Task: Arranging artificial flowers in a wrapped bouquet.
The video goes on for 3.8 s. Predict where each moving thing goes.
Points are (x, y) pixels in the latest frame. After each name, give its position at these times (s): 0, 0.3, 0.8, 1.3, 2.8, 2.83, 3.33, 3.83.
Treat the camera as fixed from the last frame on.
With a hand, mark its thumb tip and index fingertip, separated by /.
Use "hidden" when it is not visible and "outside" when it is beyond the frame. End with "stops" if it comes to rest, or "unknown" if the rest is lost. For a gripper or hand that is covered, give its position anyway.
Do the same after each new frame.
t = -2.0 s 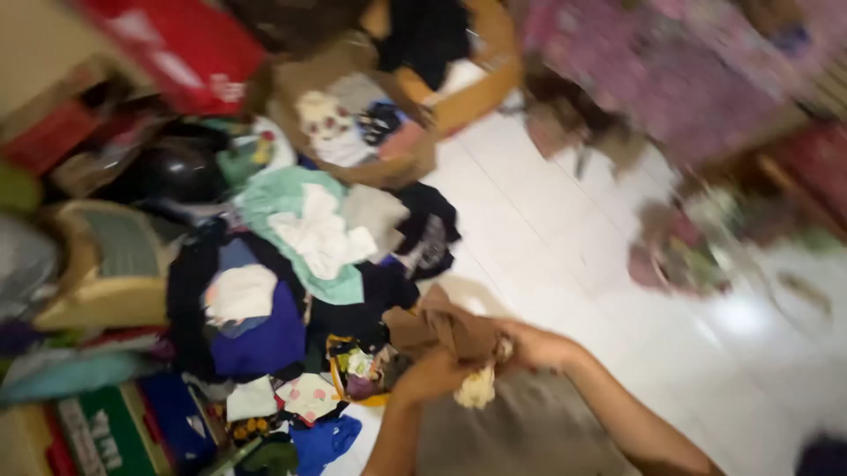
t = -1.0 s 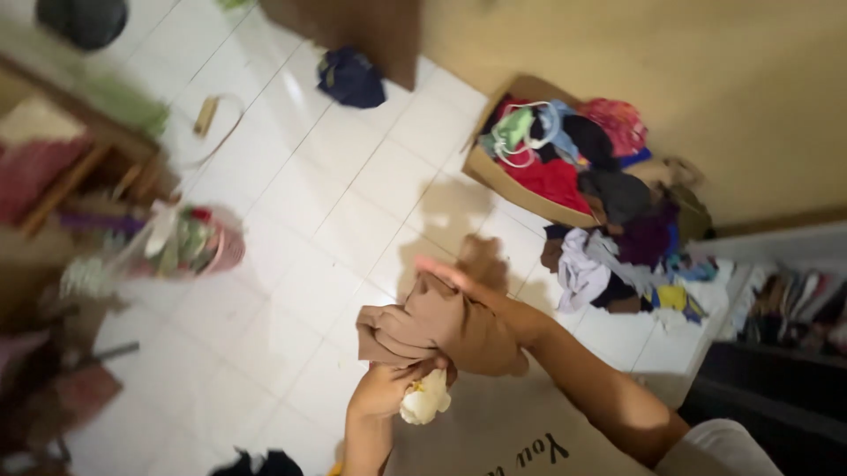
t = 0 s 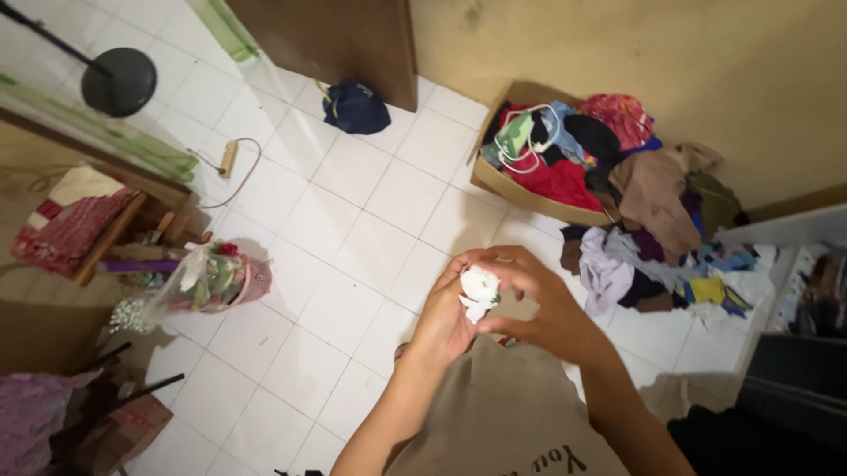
white artificial rose head: (479, 288) (480, 266) (325, 252) (187, 184) outside outside outside outside
left hand: (475, 268)/(484, 252) (450, 261)/(466, 238) (331, 268)/(308, 231) (193, 197)/(172, 174) outside outside outside outside
right hand: (473, 333)/(473, 264) (474, 291)/(468, 247) (347, 273)/(321, 241) (218, 198)/(208, 173) outside outside outside outside

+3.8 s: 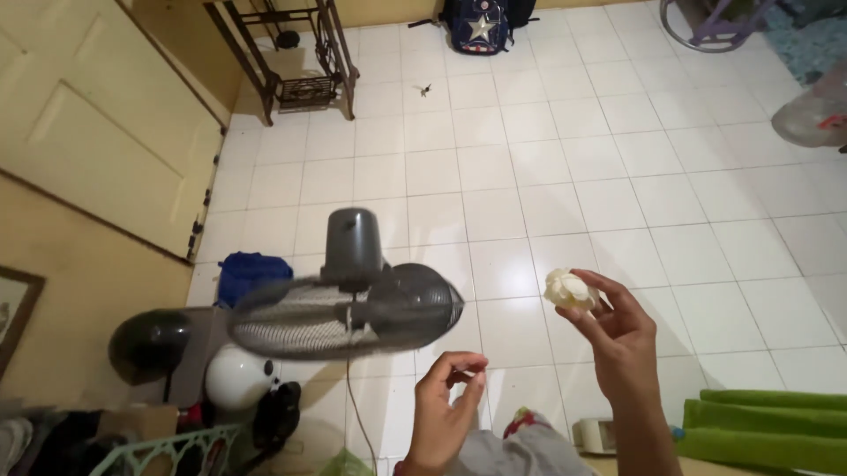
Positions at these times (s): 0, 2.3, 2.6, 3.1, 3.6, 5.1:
white artificial rose head: (569, 290) outside outside outside outside outside
left hand: (485, 381)/(485, 366) outside outside outside outside outside
right hand: (570, 315)/(580, 277) outside outside outside outside outside

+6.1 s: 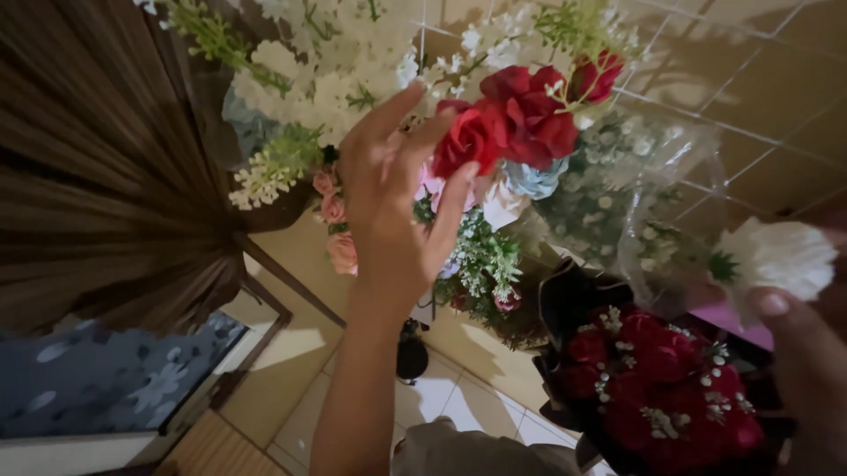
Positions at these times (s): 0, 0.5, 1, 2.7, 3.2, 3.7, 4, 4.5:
white artificial rose head: (777, 263) (759, 293) (743, 319) hidden hidden (814, 265) (673, 208) (601, 181)
left hand: (472, 156)/(449, 111) (503, 216)/(519, 191) (442, 240)/(428, 222) unknown

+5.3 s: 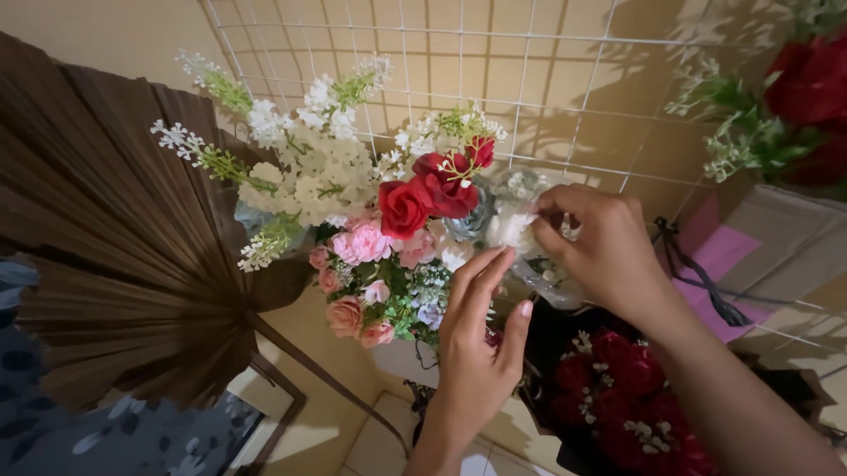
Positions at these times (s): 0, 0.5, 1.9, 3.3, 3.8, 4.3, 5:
left hand: (529, 302)/(514, 249) (529, 302)/(514, 247) outside outside outside outside outside
right hand: (543, 229)/(536, 209) (546, 236)/(532, 222) outside outside outside outside outside

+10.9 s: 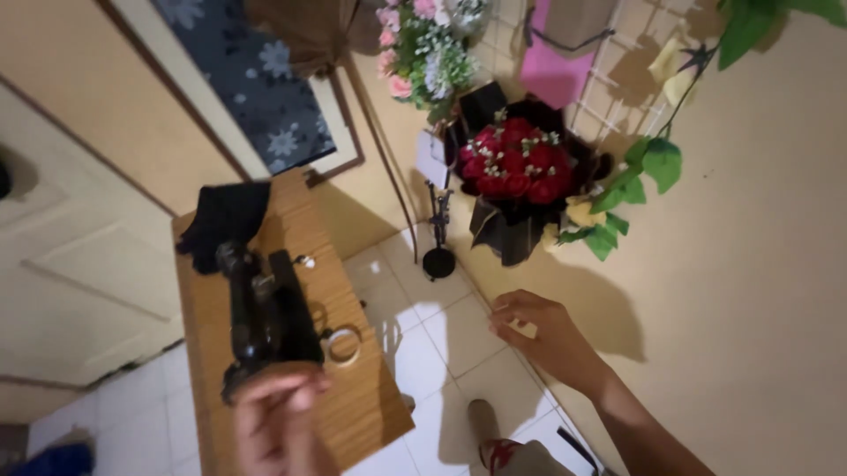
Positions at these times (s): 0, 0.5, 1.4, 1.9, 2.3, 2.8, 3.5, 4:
left hand: (306, 397)/(289, 386) (504, 127)/(497, 109) (526, 54)/(536, 32) (528, 66)/(532, 47) (532, 50)/(531, 26) (562, 5)/outside outside outside
right hand: (495, 330)/(492, 326) (541, 234)/(538, 223) (565, 112)/(587, 93) (550, 128)/(584, 90) (548, 124)/(578, 89) (557, 130)/(584, 101) (560, 145)/(580, 125) (563, 152)/(581, 133)

